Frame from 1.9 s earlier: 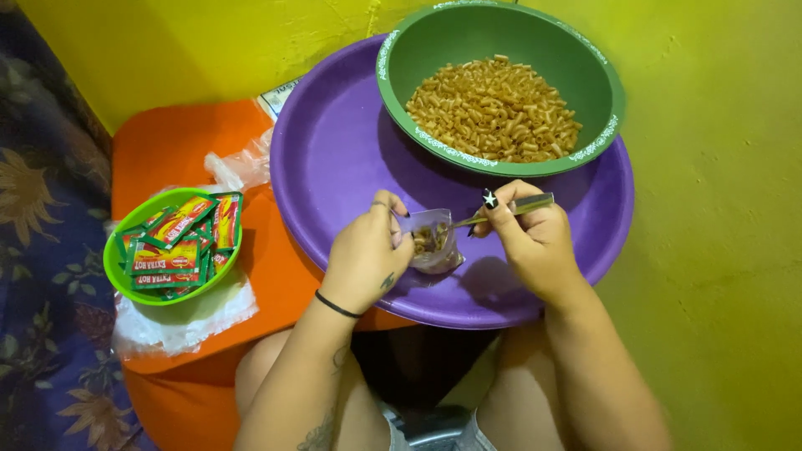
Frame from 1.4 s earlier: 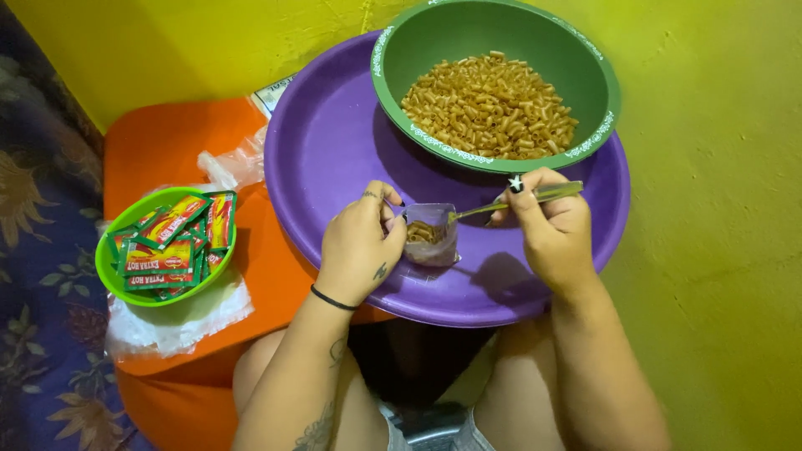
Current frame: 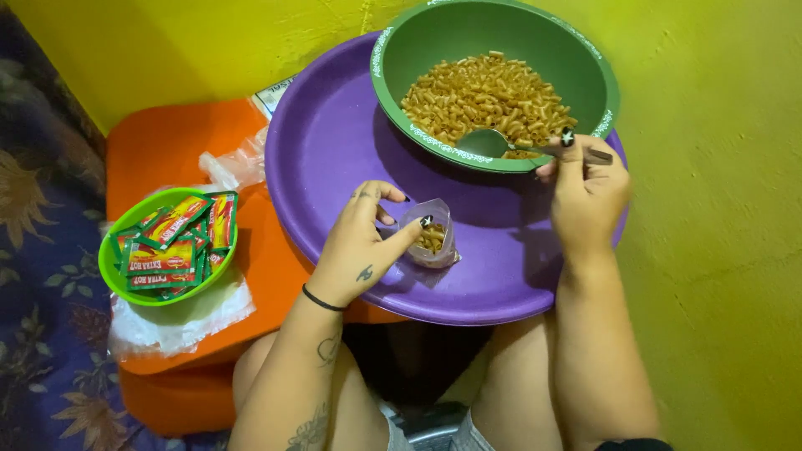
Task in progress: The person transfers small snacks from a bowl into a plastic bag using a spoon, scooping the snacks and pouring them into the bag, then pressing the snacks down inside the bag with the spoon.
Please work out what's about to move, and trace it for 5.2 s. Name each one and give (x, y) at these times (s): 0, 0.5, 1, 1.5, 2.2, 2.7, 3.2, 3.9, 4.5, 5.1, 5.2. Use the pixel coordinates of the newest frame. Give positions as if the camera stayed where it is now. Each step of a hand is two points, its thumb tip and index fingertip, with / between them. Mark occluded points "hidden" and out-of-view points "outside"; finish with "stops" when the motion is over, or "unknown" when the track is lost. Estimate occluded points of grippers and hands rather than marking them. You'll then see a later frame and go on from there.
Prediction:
metal spoon: (533, 149) (541, 150) (539, 146) (554, 147) (522, 203) (505, 207) (478, 230) (465, 225) (472, 228) stops
left hand: (422, 226)/(398, 204) (449, 262)/(437, 253) (420, 242)/(429, 228) (407, 246)/(438, 218) (410, 244)/(432, 213) (407, 242)/(433, 210) (400, 236)/(435, 209) (402, 236)/(433, 205) (404, 237)/(434, 204) (405, 232)/(432, 199) (406, 233)/(433, 198)
right hand: (569, 134)/(552, 148) (585, 126)/(568, 140) (575, 125)/(558, 141) (603, 122)/(586, 135) (566, 176)/(546, 197) (537, 198)/(524, 211) (494, 218)/(488, 243) (477, 217)/(474, 237) (486, 219)/(482, 240) (487, 223)/(482, 247) (491, 224)/(487, 250)

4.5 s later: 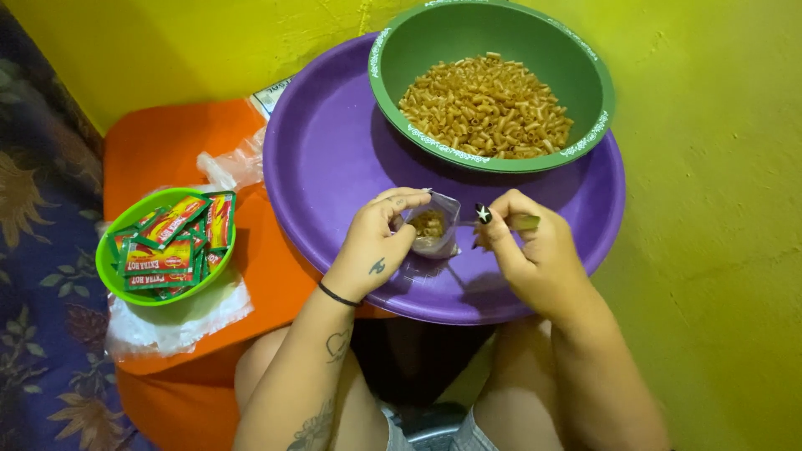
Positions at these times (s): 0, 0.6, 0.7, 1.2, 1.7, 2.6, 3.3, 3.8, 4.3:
metal spoon: (470, 224) (470, 226) (474, 228) (479, 222) (480, 215) (477, 209) (481, 203) (468, 208) (479, 209)
right hand: (484, 215)/(480, 236) (484, 219)/(479, 242) (489, 220)/(484, 245) (498, 211)/(489, 238) (496, 203)/(485, 230) (491, 195)/(483, 215) (500, 186)/(490, 206) (474, 195)/(465, 209) (497, 191)/(484, 208)

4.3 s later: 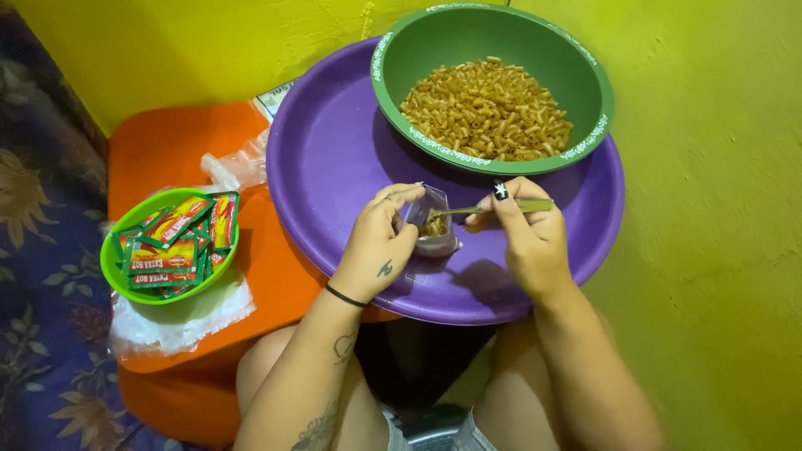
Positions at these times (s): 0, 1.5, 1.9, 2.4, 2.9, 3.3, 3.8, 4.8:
metal spoon: (480, 209) (480, 199) (475, 204) (457, 204) (502, 194) (481, 205) (501, 192) (498, 194)
left hand: (405, 231)/(426, 193) (399, 229)/(422, 193) (406, 224)/(427, 204) (397, 223)/(418, 197) (397, 225)/(418, 196) (398, 224)/(425, 198) (409, 224)/(416, 207) (412, 236)/(406, 228)
right hand: (498, 192)/(485, 209) (486, 193)/(483, 203) (477, 199)/(477, 207) (454, 205)/(451, 211) (502, 179)/(489, 194) (470, 199)/(464, 217) (501, 178)/(487, 196) (503, 176)/(492, 195)

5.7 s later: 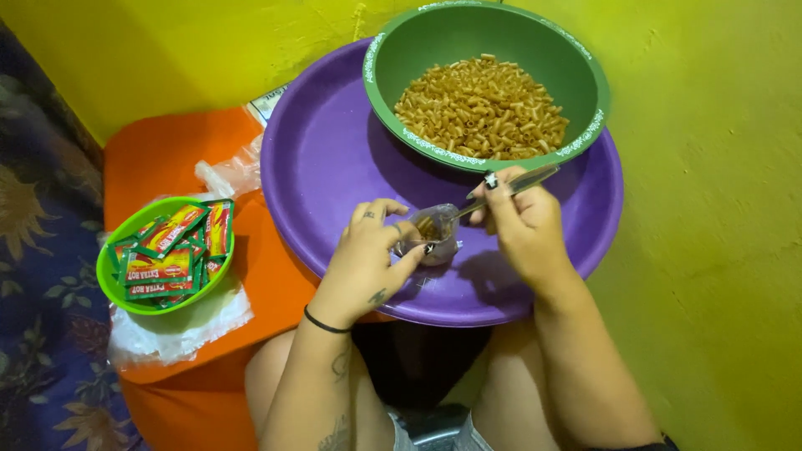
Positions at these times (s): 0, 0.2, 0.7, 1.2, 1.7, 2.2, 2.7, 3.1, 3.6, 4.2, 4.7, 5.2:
metal spoon: (491, 199) (545, 158) (506, 149) (530, 149) (545, 148) (489, 192) (490, 205) (495, 203) (474, 207) (467, 208) (470, 205) (475, 206)
left hand: (423, 252)/(416, 249) (417, 226)/(422, 231) (399, 233)/(426, 201) (410, 222)/(400, 204) (394, 235)/(420, 211) (396, 233)/(414, 200) stops
right hand: (492, 180)/(477, 197) (561, 148)/(565, 152) (508, 149)/(506, 155) (552, 134)/(543, 142) (574, 131)/(565, 137) (502, 180)/(501, 184) (487, 197)/(488, 212) (496, 190)/(489, 208) (466, 199)/(464, 217) (457, 199)/(454, 221) (469, 192)/(461, 212) (474, 192)/(468, 208)

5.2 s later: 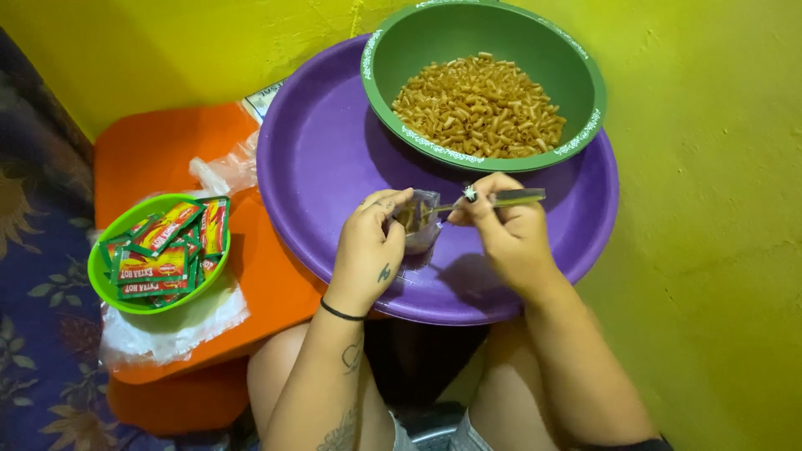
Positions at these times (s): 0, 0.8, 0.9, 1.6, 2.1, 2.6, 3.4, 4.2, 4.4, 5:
metal spoon: (471, 203) (466, 209) (476, 206) (490, 199) (484, 202) (494, 195) (486, 204) (522, 150) (528, 141) (541, 139)
left hand: (389, 228)/(415, 194) (391, 230)/(426, 214) (387, 225)/(423, 204) (406, 236)/(401, 227) (425, 246)/(418, 228) (415, 245)/(415, 237) (418, 275)/(397, 173) (415, 211)/(416, 222) (397, 225)/(412, 208) (395, 222)/(421, 197)
right hand: (471, 190)/(465, 205) (461, 200)/(458, 223) (474, 198)/(468, 218) (485, 187)/(480, 207) (479, 190)/(473, 212) (491, 183)/(483, 203) (477, 194)/(472, 213) (535, 146)/(526, 156) (553, 134)/(543, 144) (564, 121)/(551, 131)

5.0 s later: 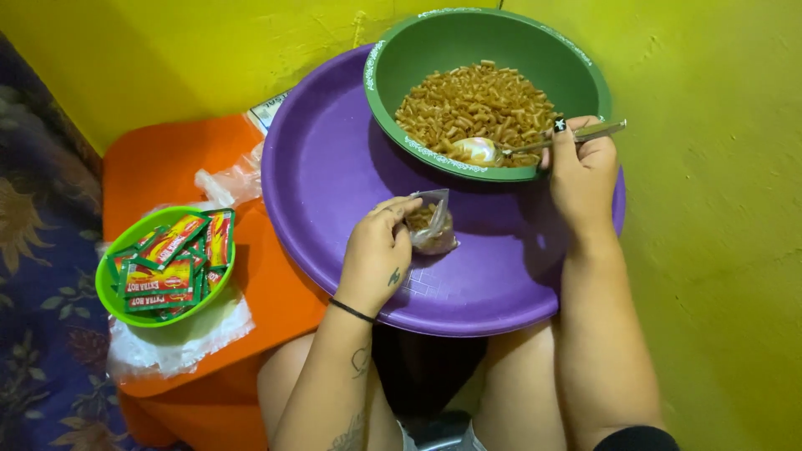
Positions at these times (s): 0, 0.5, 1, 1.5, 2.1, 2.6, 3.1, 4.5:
metal spoon: (539, 145) (558, 142) (496, 191) (476, 204) (480, 209) (480, 205) (493, 203) (472, 224)
small clear plastic bag of snacks: (430, 223) (431, 223) (431, 229) (429, 223) (428, 226) (429, 224) (432, 240) (428, 241)
left hand: (397, 229)/(422, 203) (401, 235)/(420, 205) (403, 234)/(417, 204) (396, 234)/(417, 202) (392, 233)/(417, 202) (429, 253)/(421, 244) (410, 251)/(405, 238) (405, 249)/(404, 240)
right hand: (561, 127)/(549, 137) (588, 119)/(580, 130) (510, 172)/(503, 181) (475, 194)/(474, 211) (481, 199)/(477, 220) (481, 188)/(476, 209) (489, 189)/(479, 210) (457, 223)/(454, 231)

